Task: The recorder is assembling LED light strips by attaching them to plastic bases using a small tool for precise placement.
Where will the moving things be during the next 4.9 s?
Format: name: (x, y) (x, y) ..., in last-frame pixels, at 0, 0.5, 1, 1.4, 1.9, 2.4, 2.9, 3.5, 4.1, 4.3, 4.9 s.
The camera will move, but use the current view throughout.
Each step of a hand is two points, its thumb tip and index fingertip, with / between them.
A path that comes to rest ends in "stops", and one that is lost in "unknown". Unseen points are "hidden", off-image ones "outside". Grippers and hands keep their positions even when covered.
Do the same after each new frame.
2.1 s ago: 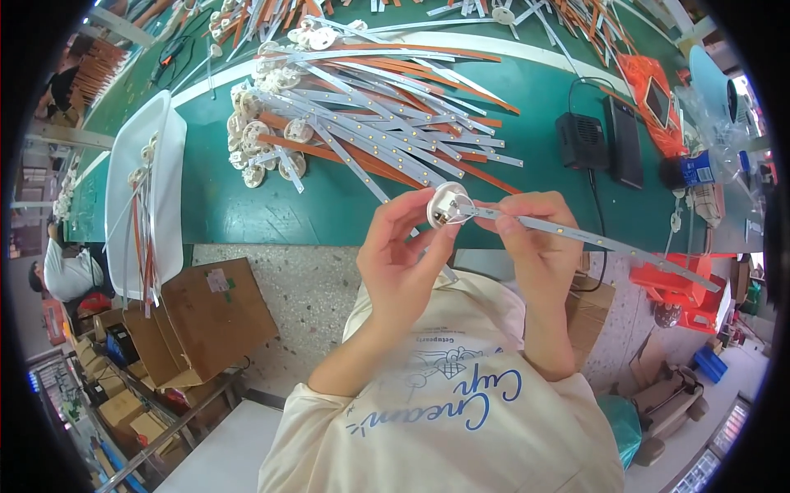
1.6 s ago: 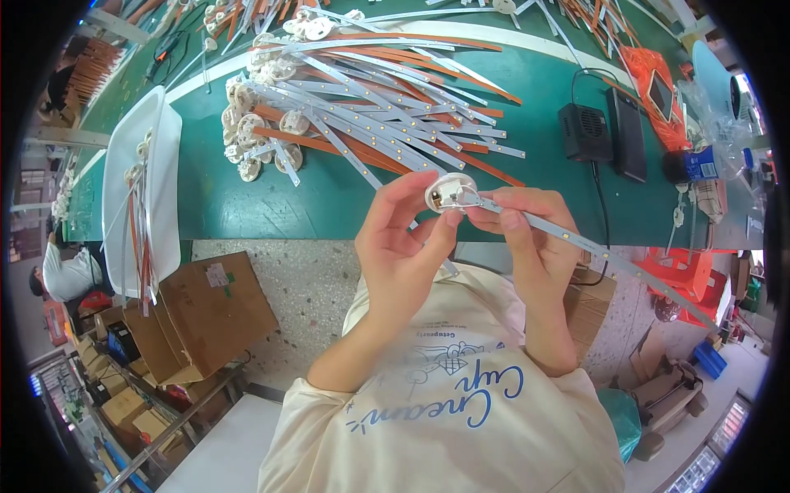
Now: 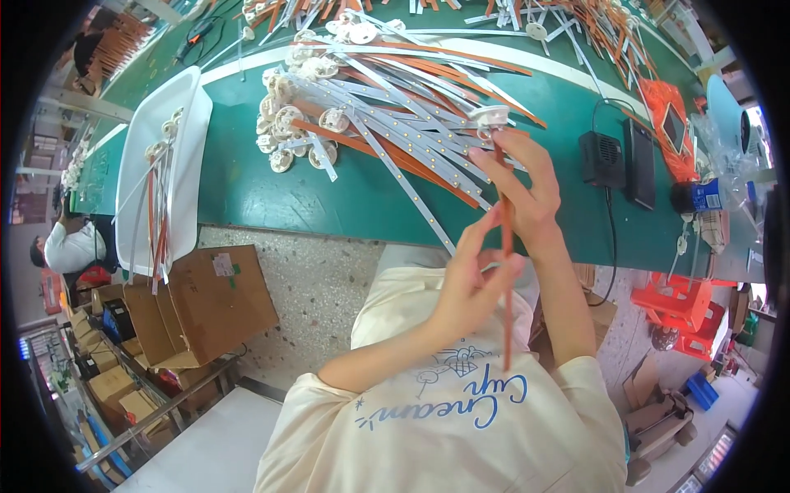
LED strip with round white base: (506, 234) (151, 203) hidden hidden hidden hidden hidden hidden hidden hidden hidden
LED strip with round white base: hidden hidden (412, 88) (572, 117) (626, 162) (642, 232) (623, 245) (632, 252) (625, 265) (585, 221) (172, 158)
left hand: (512, 255)/(485, 199) (136, 192)/(125, 177) (319, 125)/(312, 92) (434, 96)/(443, 68) (527, 172)/(529, 158) (546, 241)/(549, 215) (522, 211)/(550, 185) (531, 216)/(530, 167) (531, 231)/(533, 188) (542, 227)/(520, 160) (179, 189)/(177, 167)
right hand: (497, 171)/(485, 154) (436, 133)/(431, 102) (485, 111)/(482, 98) (668, 159)/(659, 144) (734, 182)/(723, 157) (601, 194)/(589, 201) (573, 208)/(579, 192) (571, 224)/(581, 206) (572, 232)/(582, 223) (549, 201)/(557, 190) (439, 194)/(438, 169)

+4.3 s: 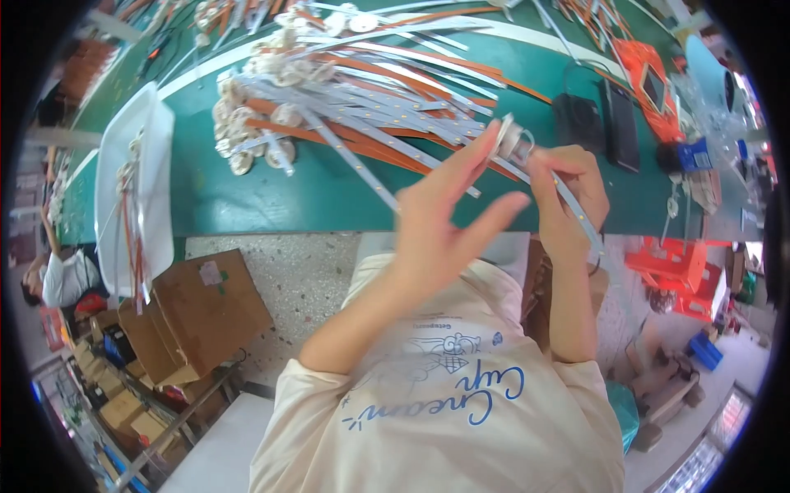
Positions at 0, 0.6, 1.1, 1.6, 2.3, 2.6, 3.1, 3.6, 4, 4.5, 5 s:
LED strip with round white base: (564, 194) (135, 176) (131, 227) hidden hidden hidden hidden hidden hidden hidden hidden
LED strip with round white base: (360, 169) (360, 169) (421, 138) (523, 151) (619, 218) (601, 240) (601, 229) (611, 229) (612, 233) (530, 175) (140, 156)
left hand: (517, 203)/(486, 132) (145, 206)/(142, 184) (117, 211)/(89, 188) (477, 201)/(484, 191) (469, 201)/(487, 184) (477, 195)/(503, 157) (513, 204)/(497, 150) (510, 205)/(491, 139) (509, 206)/(496, 153) (502, 189)/(479, 131) (162, 197)/(152, 164)
right hand: (524, 174)/(532, 161) (405, 176)/(402, 151) (500, 165)/(496, 152) (607, 196)/(617, 178) (569, 191)/(561, 192) (548, 199)/(562, 180) (546, 226)/(563, 200) (554, 203)/(570, 182) (552, 206)/(568, 191) (506, 149)/(509, 138) (424, 48)/(418, 25)

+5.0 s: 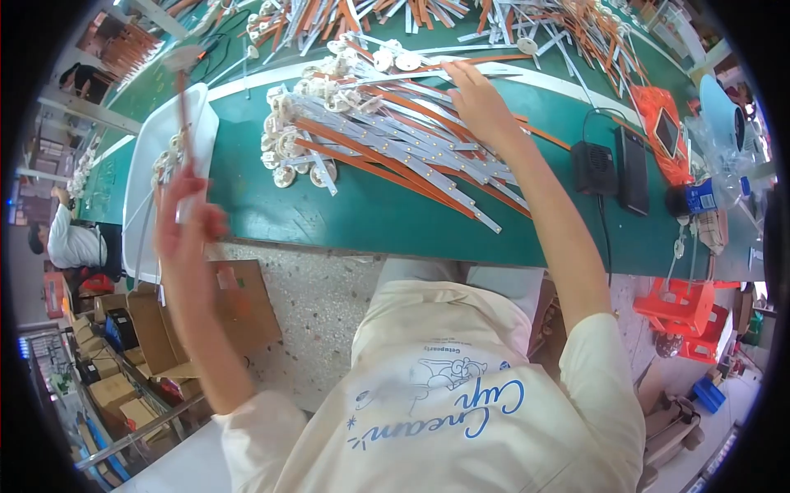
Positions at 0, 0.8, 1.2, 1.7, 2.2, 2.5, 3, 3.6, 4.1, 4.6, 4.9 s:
LED strip with round white base: (186, 160) (169, 209) stops
LED strip with round white base: (451, 62) (485, 87) (575, 125) (589, 203) (617, 202) (615, 221) (617, 245) (622, 249) (587, 225) (295, 213) (134, 198)
left hand: (202, 202)/(195, 170) (428, 128)/(428, 120) (506, 187)/(504, 161) (487, 219)/(493, 183) (511, 219)/(508, 185) (518, 223)/(508, 173) (512, 229)/(501, 175) (508, 234)/(500, 190) (517, 218)/(496, 159) (292, 188)/(289, 159) (135, 197)/(138, 181)
right hand: (451, 90)/(446, 68) (540, 87)/(536, 70) (529, 140)/(508, 139) (554, 191)/(550, 179) (579, 201)/(575, 182) (565, 209)/(568, 192) (550, 224)/(569, 205) (558, 225)/(570, 211) (532, 188)/(536, 176) (467, 137)/(464, 115) (460, 170)/(460, 152)

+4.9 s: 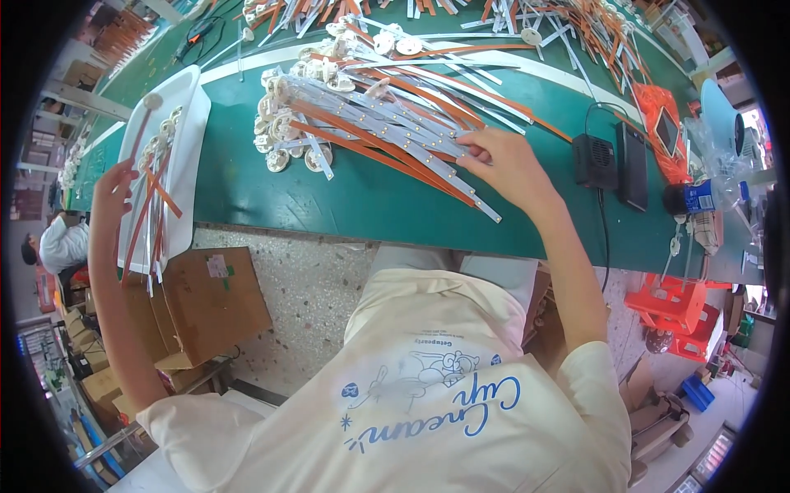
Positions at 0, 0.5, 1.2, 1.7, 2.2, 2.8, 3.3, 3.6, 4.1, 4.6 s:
LED strip with round white base: (128, 173) (136, 197) stops
LED strip with round white base: (413, 127) (476, 142) (591, 198) (605, 193) (625, 233) (642, 245) (627, 266) (624, 250) (413, 213) (152, 193)
left hand: (129, 173)/(133, 157) (343, 122)/(353, 72) (536, 193)/(541, 188) (557, 239)/(554, 248) (527, 206)/(517, 152) (528, 216)/(528, 174) (527, 219)/(529, 171) (531, 213)/(532, 160) (426, 201)/(425, 169) (160, 128)/(160, 110)
right hand: (468, 157)/(468, 140) (517, 170)/(516, 151) (662, 234)/(668, 216) (606, 203)/(567, 156) (579, 211)/(588, 193) (577, 215)/(587, 202) (565, 222)/(576, 213) (562, 212)/(573, 206) (493, 131)/(492, 99) (474, 135)/(475, 122)

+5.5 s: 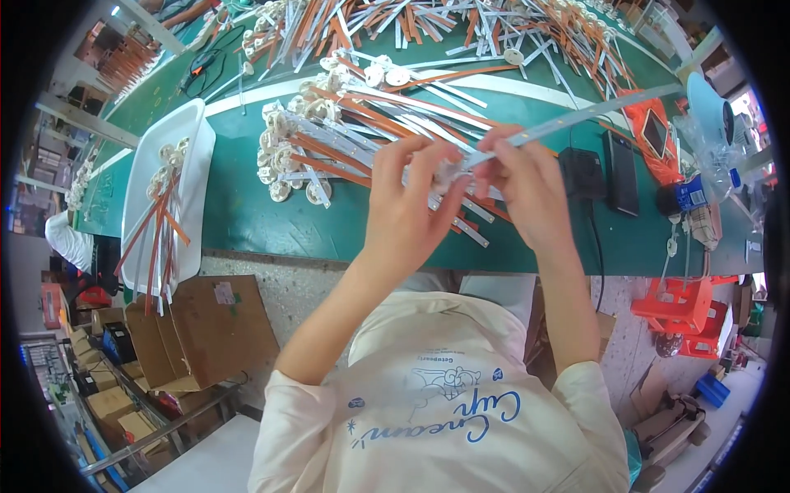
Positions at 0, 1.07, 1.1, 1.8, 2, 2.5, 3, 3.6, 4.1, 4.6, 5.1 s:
LED strip with round white base: (555, 124) (598, 223) (597, 226) (612, 245) (611, 252) (610, 263) (612, 277) (620, 273) (617, 269) (583, 214) (458, 152)
left hand: (448, 174)/(451, 149) (502, 224)/(501, 196) (503, 223)/(504, 196) (509, 229)/(519, 191) (514, 234)/(507, 197) (521, 241)/(501, 209) (519, 246)/(498, 211) (534, 245)/(535, 214) (528, 239)/(527, 204) (508, 207)/(516, 155) (474, 220)/(432, 169)
right hand: (504, 136)/(479, 140) (560, 210)/(570, 190) (562, 213)/(576, 195) (551, 218)/(578, 209) (556, 224)/(578, 216) (555, 226)/(578, 220) (566, 241)/(592, 236) (586, 239)/(603, 238) (566, 234)/(595, 235) (544, 185)/(556, 188) (458, 145)/(460, 128)

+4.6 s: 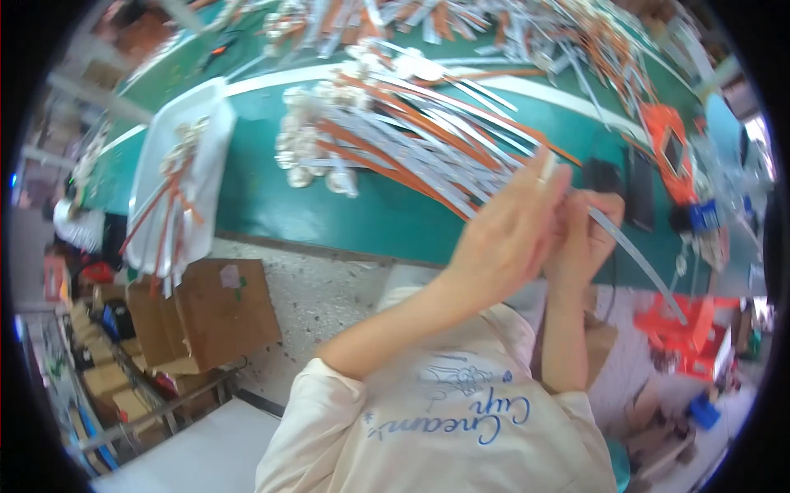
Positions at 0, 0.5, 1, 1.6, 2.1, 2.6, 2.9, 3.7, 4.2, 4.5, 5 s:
LED strip with round white base: (614, 230) (500, 157) (168, 146) (181, 200) hidden hidden hidden hidden hidden hidden hidden
LED strip with round white base: hidden hidden hidden (506, 119) (620, 198) (625, 212) (628, 235) (617, 262) (613, 268) (603, 276) (500, 271)
left hand: (543, 216)/(559, 167) (508, 225)/(474, 170) (185, 165)/(204, 158) (247, 144)/(229, 114) (530, 228)/(533, 173) (562, 249)/(555, 238) (536, 255)/(537, 241) (519, 261)/(521, 226) (509, 253)/(514, 227) (510, 259)/(514, 226) (510, 267)/(493, 223)
right hand: (578, 198)/(588, 202) (498, 150)/(503, 133) (497, 166)/(490, 142) (585, 154)/(582, 143) (734, 217)/(729, 195) (586, 216)/(568, 204) (623, 223)/(597, 219) (553, 257)/(567, 241) (552, 256)/(565, 244) (550, 261)/(566, 250) (491, 215)/(478, 202)

